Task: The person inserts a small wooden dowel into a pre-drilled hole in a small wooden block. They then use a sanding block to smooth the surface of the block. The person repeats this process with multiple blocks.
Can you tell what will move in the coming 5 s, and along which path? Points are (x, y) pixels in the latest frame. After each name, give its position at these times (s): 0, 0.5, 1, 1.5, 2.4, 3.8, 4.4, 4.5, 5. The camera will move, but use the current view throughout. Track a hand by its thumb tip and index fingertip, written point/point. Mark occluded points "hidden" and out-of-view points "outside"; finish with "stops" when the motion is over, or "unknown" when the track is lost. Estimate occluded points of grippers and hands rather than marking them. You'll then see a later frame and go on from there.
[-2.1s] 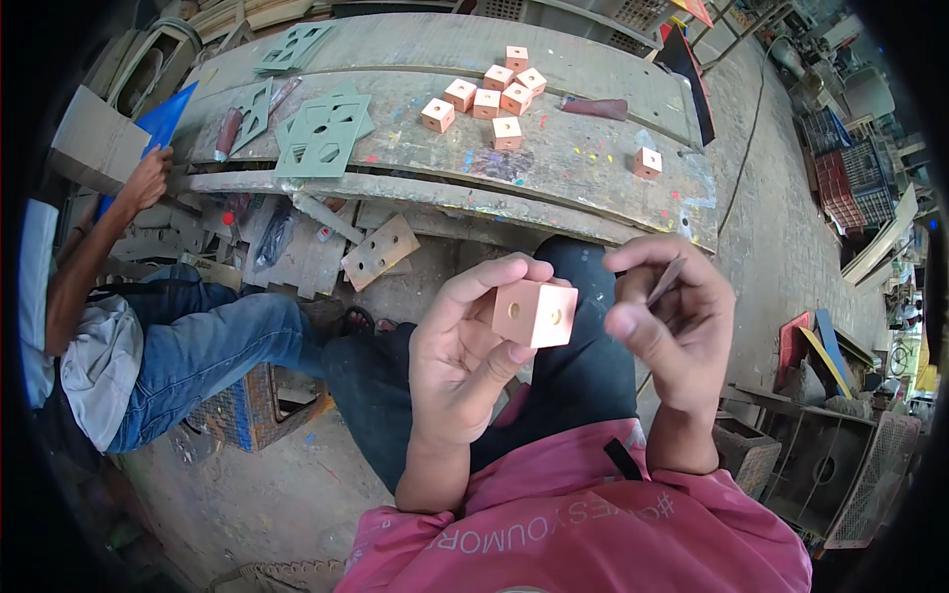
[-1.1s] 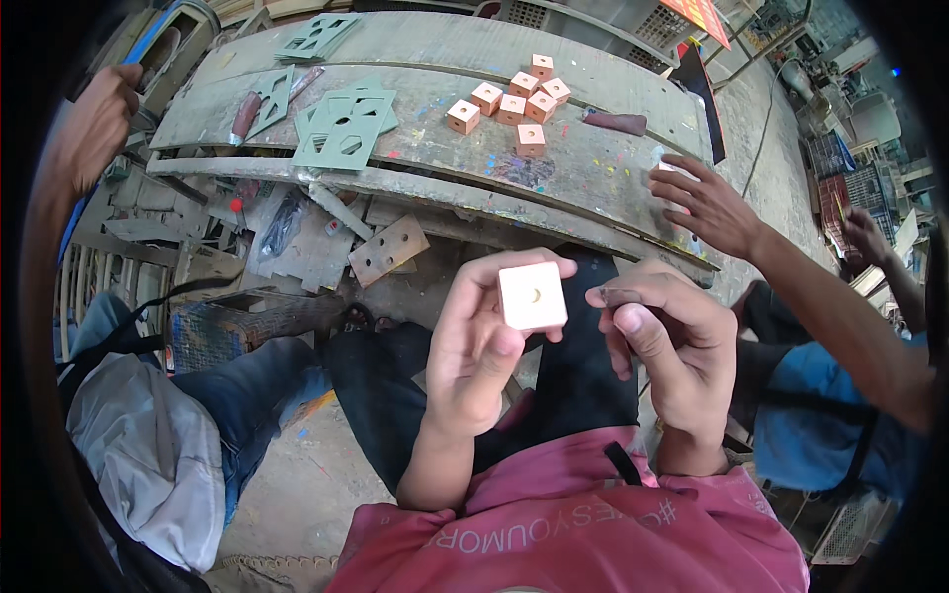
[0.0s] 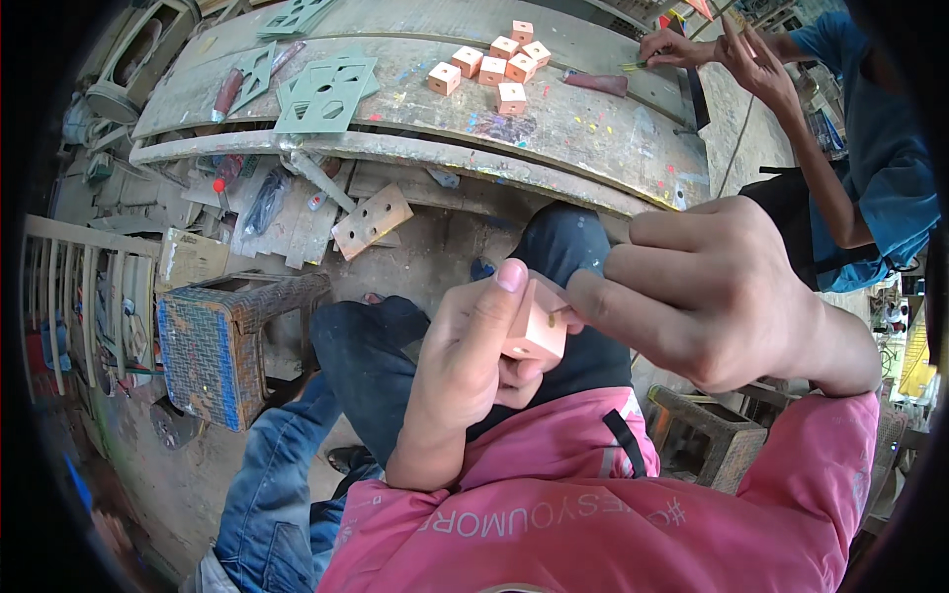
pink wooden cube with holes: (537, 322) (553, 332) (554, 283) (553, 307) (559, 286) (501, 342) hidden hidden hidden
small folded sandpaper strip: (564, 313) (585, 332) (632, 286) (604, 297) (604, 286) (595, 342) (386, 311) (387, 305) (392, 299)
left hand: (499, 257)/(567, 329) (571, 336)/(569, 277) (575, 338)/(532, 229) (588, 348)/(533, 251) (578, 303)/(554, 253) (504, 295)/(517, 294) (396, 331)/(403, 350) (392, 325)/(400, 340) (387, 318)/(401, 323)
right hand: (617, 310)/(608, 284) (597, 328)/(627, 349) (650, 301)/(654, 304) (634, 306)/(648, 288) (625, 283)/(638, 323) (597, 345)/(576, 340) (351, 257)/(355, 266) (317, 245)/(324, 251) (228, 205)/(230, 198)

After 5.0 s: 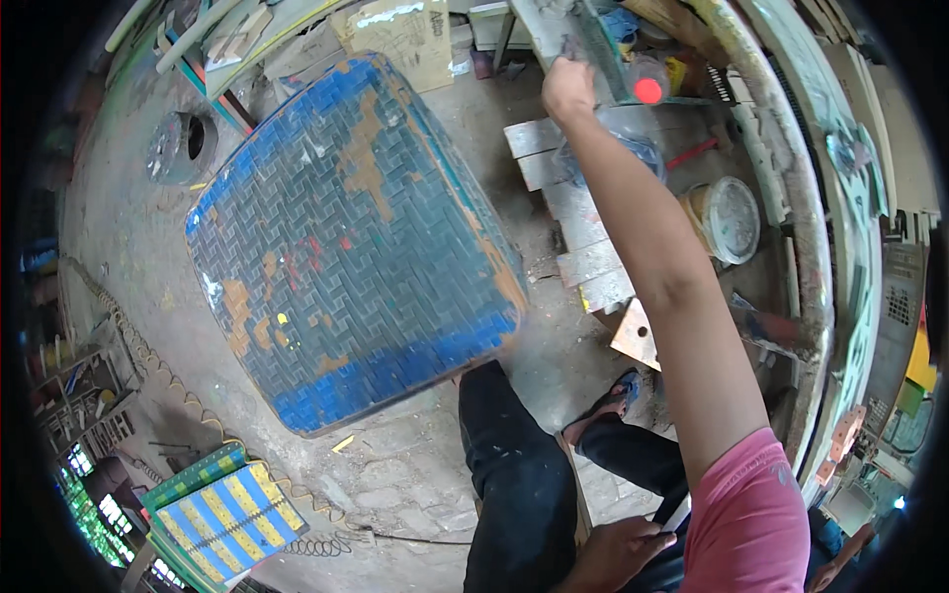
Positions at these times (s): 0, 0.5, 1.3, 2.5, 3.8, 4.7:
small folded sandpaper strip: (676, 516) (670, 527) (718, 553) hidden outside outside
flat gray metal blade: (572, 49) (752, 459) (772, 532) hidden hidden hidden
left hand: (666, 535)/(655, 532) (650, 551)/(636, 550) (699, 571)/(685, 574) outside unknown
right hand: (550, 74)/(557, 70) (766, 490)/(768, 464) (761, 549)/(771, 546) outside unknown

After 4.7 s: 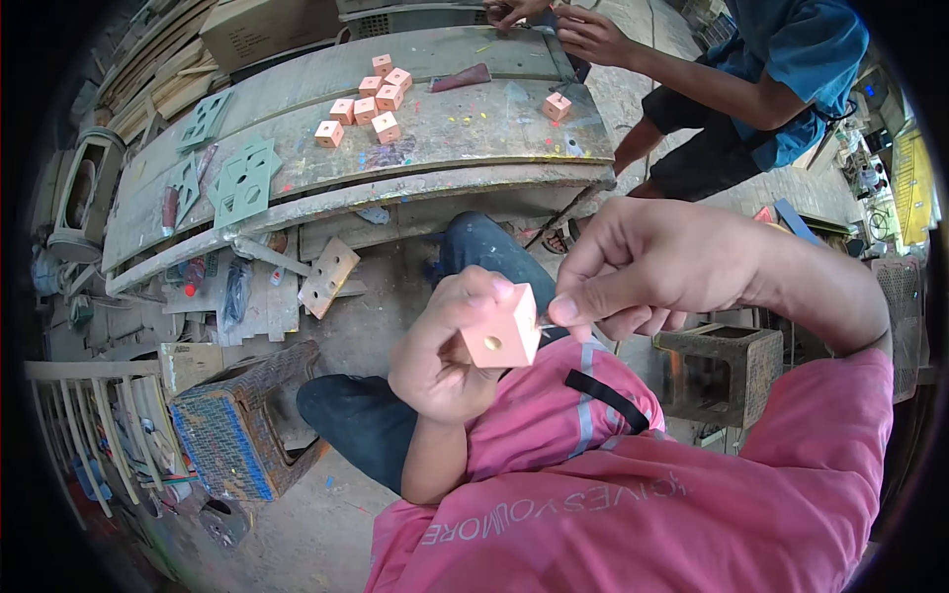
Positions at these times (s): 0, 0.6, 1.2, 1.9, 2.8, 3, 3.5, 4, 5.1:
pink wooden cube with holes: (503, 329) (496, 319) (503, 307) (522, 323) (518, 325) (521, 325) (515, 348) (522, 343) (522, 369)
small folded sandpaper strip: (544, 319) (533, 311) (542, 294) (617, 287) (595, 301) (579, 304) (532, 335) (545, 332) (560, 347)
left hand: (528, 364)/(478, 294) (516, 364)/(468, 275) (518, 318)/(464, 297) (544, 356)/(460, 274) (495, 358)/(526, 273) (475, 331)/(540, 297) (488, 326)/(526, 325) (553, 361)/(522, 303) (555, 410)/(520, 324)
right hand: (561, 317)/(608, 344) (584, 322)/(574, 290) (567, 294)/(576, 322) (559, 354)/(551, 284) (614, 312)/(589, 311) (603, 316)/(582, 292) (579, 342)/(567, 319) (590, 334)/(576, 320) (590, 363)/(579, 343)

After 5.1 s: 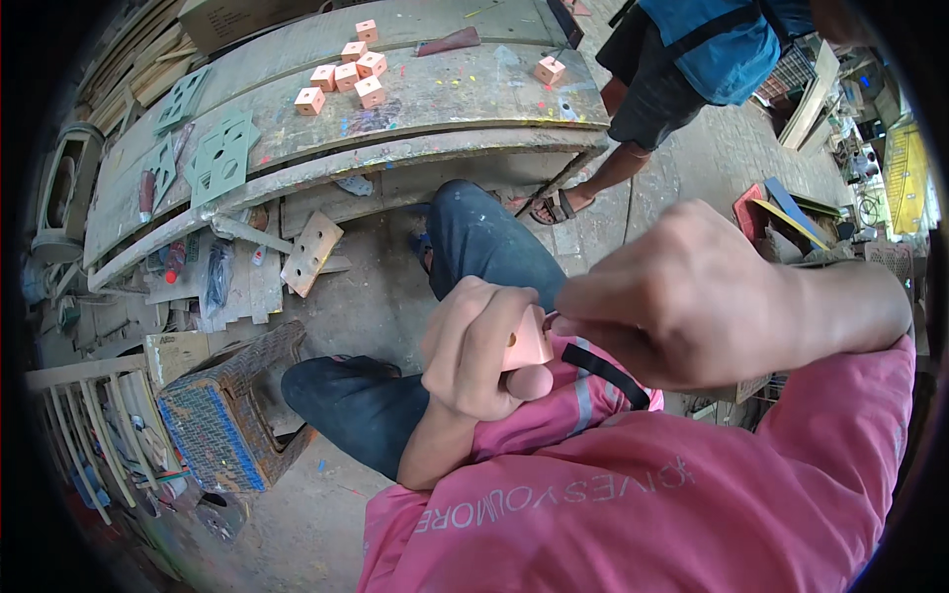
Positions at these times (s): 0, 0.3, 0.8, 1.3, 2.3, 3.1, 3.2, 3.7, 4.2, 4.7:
pink wooden cube with holes: (525, 339) (518, 352) (508, 344) (528, 365) (512, 322) (505, 320) (510, 319) (511, 312) (503, 293) (506, 289)
small folded sandpaper strip: (565, 314) (570, 318) (546, 334) (555, 355) hidden (598, 278) (600, 259) (666, 191) (621, 264) (633, 277)
left hand: (564, 385)/(520, 289) (536, 428)/(514, 301) (504, 431)/(505, 291) (554, 442)/(520, 312) (533, 409)/(494, 275) (554, 390)/(492, 258) (561, 385)/(497, 258) (564, 350)/(473, 274) (527, 371)/(449, 240) (535, 359)/(472, 296)
right hand: (598, 332)/(586, 309) (592, 308)/(605, 334) (592, 339)/(581, 314) (570, 359)/(577, 355) (598, 252)/(577, 226) (550, 324)/(566, 281) (540, 304)/(560, 262) (576, 238)/(595, 185) (628, 267)/(617, 271) (598, 318)/(609, 283)

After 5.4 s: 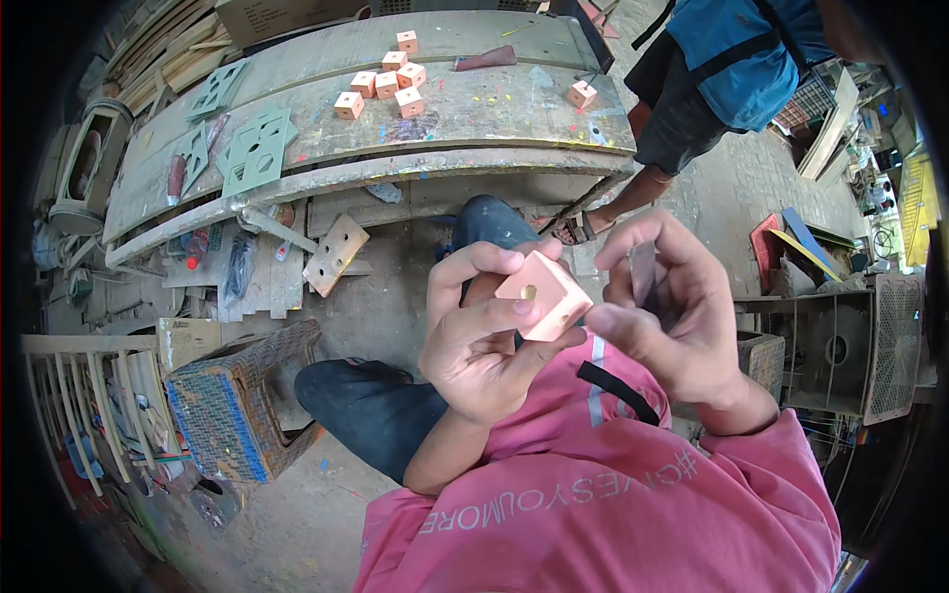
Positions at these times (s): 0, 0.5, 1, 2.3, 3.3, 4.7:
pink wooden cube with holes: (544, 296) (549, 324) (554, 332) (507, 296) (510, 300) (524, 313)
small folded sandpaper strip: (642, 273) (625, 310) (605, 307) (652, 277) (651, 277) (644, 274)
left hand: (583, 339)/(537, 305) (569, 386)/(524, 271) (516, 374)/(558, 269) (444, 275)/(502, 231) (467, 279)/(492, 250) (455, 331)/(504, 252)
right hand: (602, 315)/(607, 266) (625, 324)/(624, 306) (618, 326)/(611, 278) (654, 277)/(626, 217) (648, 277)/(626, 219) (646, 278)/(625, 226)

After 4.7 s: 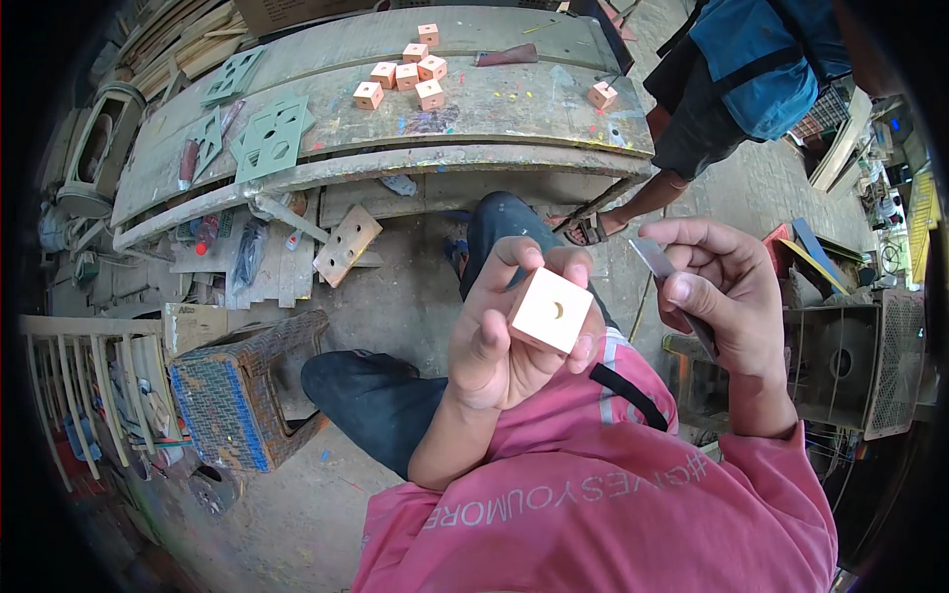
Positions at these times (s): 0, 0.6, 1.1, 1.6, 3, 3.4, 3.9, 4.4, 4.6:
pink wooden cube with holes: (549, 311) (524, 297) (534, 294) (534, 285) (726, 135) (742, 99) (743, 115) (510, 123) (480, 94)
small folded sandpaper strip: (666, 277) (658, 276) (660, 276) (657, 274) hidden hidden hidden (546, 106) (496, 76)
left hand: (479, 327)/(530, 248) (454, 323)/(501, 242) (472, 333)/(515, 245) (464, 288)/(515, 249) (688, 200)/(663, 98) (591, 231)/(567, 189) (521, 242)/(507, 221) (501, 241)/(496, 230) (506, 238)/(502, 229)
right hand: (668, 282)/(648, 229) (665, 287)/(646, 240) (669, 289)/(648, 241) (665, 289)/(644, 243) (750, 150)/(700, 135) (760, 111)/(733, 115) (754, 125)/(754, 162) (513, 134)/(532, 122) (473, 105)/(499, 87)

